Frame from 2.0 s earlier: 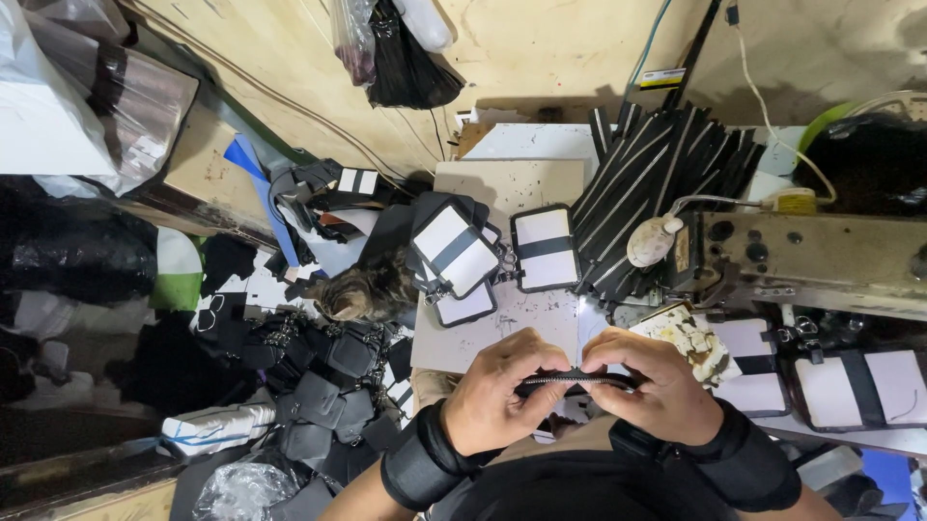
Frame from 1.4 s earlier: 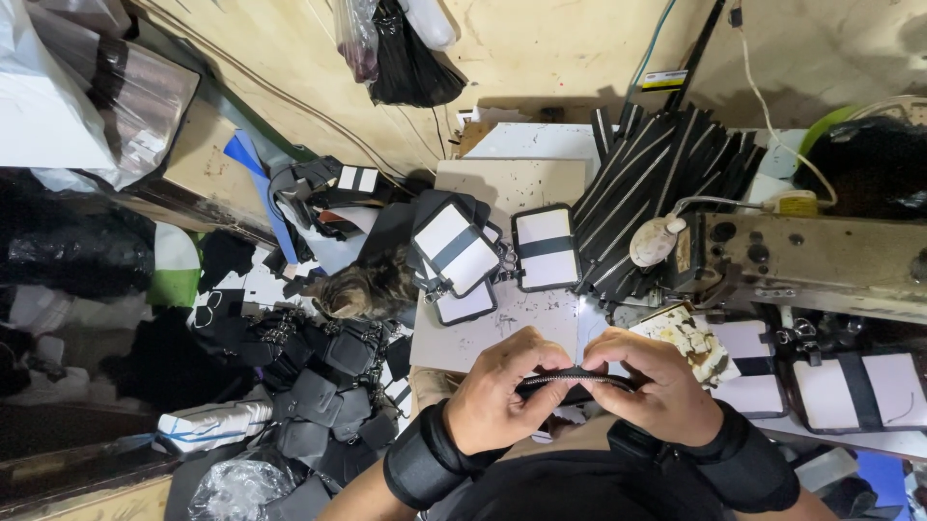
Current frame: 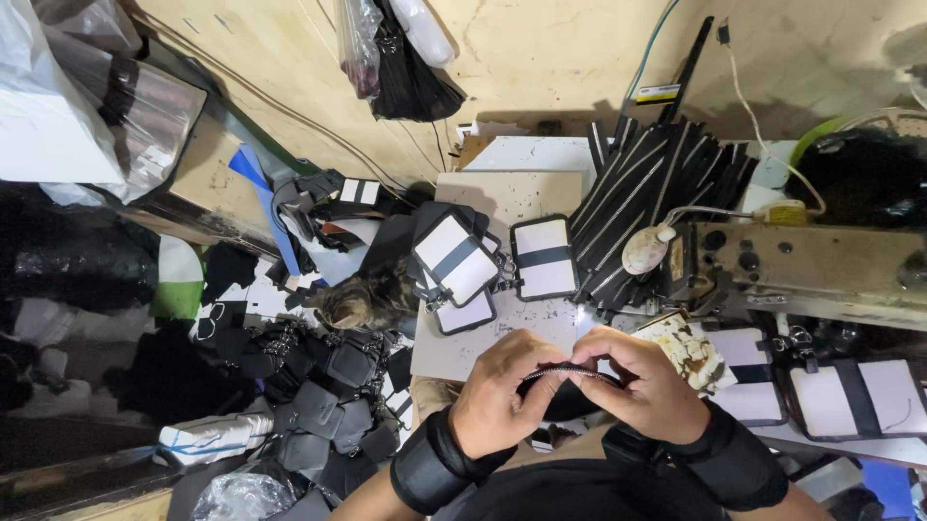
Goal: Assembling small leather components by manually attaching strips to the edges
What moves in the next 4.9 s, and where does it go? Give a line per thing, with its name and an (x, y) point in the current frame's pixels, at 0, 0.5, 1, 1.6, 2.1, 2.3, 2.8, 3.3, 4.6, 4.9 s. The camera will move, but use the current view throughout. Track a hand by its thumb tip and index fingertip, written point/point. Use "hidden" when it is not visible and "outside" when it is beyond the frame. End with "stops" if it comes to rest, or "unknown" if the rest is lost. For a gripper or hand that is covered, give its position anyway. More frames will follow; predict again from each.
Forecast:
black leather pouch panel with white backing and zipper edging: (569, 373) (581, 372) (538, 315) (528, 291) (530, 301) (526, 296) (527, 298) (531, 303) (535, 310) (536, 312)
left hand: (560, 373)/(564, 364) (547, 367)/(567, 351) (522, 316)/(544, 299) (532, 325)/(536, 303) (537, 335)/(542, 328) (534, 330)/(533, 311) (532, 331)/(534, 326) (535, 336)/(541, 333) (541, 345)/(542, 324) (541, 347)/(540, 331)
right hand: (573, 378)/(575, 367) (568, 373)/(570, 361) (573, 337)/(560, 336) (593, 345)/(584, 320) (598, 328)/(583, 314) (577, 354)/(573, 333) (577, 361)/(575, 355) (586, 346)/(584, 343) (593, 326)/(598, 334) (592, 327)/(597, 341)

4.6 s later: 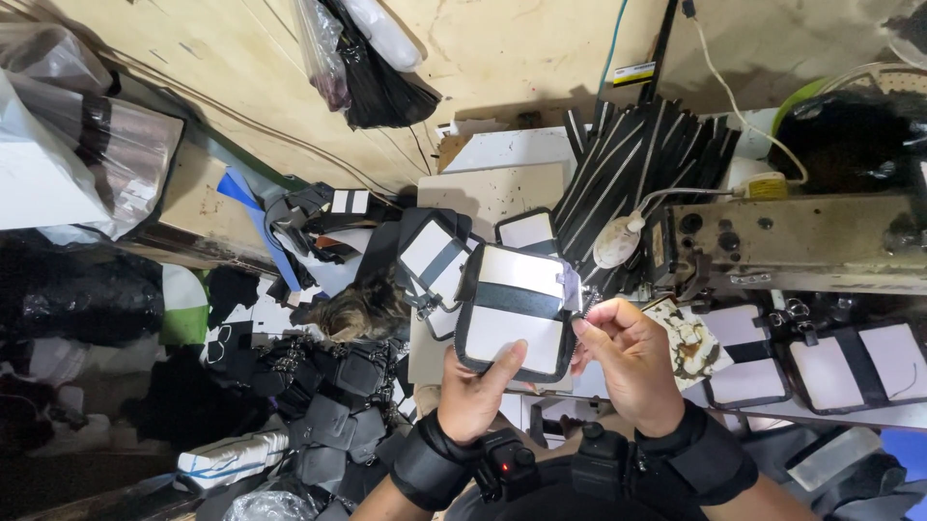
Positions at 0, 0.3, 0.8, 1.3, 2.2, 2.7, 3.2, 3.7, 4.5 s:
left hand: (523, 348)/(524, 327) (524, 350)/(524, 333) (527, 352)/(527, 335) (520, 348)/(523, 334) (519, 346)/(522, 338) (517, 347)/(521, 342) (519, 346)/(522, 349) stops
right hand: (575, 324)/(581, 332) (574, 325)/(581, 339) (569, 328)/(578, 358) (576, 344)/(557, 362) (561, 364)/(569, 368) (555, 371)/(555, 366) (561, 366)/(566, 376) (572, 344)/(575, 357) (560, 356)/(572, 370)

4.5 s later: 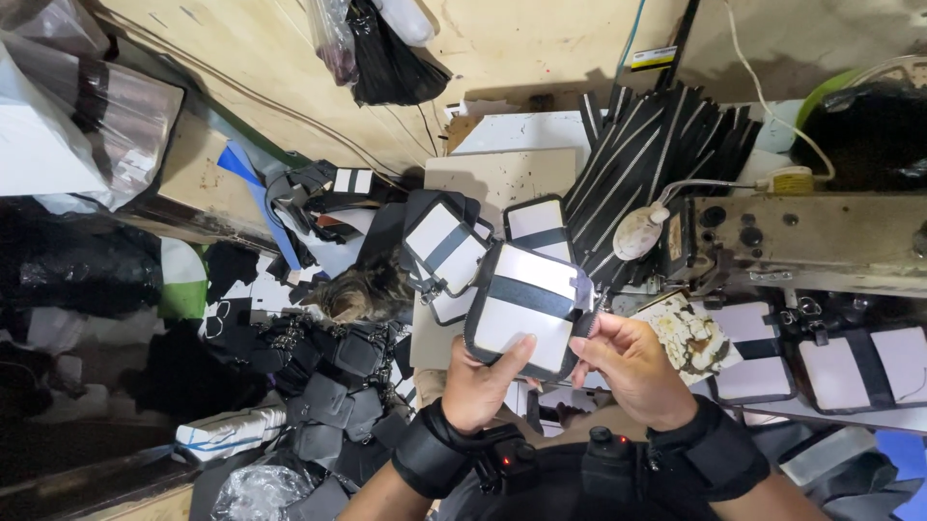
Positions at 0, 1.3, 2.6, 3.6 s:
black leather pouch panel with white backing and zipper edging: (529, 308) (536, 320) (525, 323) (543, 347)
left hand: (533, 341)/(539, 336) (480, 355)/(529, 326) (489, 346)/(521, 317) (522, 320)/(529, 312)
right hand: (570, 345)/(582, 359) (581, 332)/(564, 342) (592, 342)/(579, 344) (579, 326)/(575, 320)

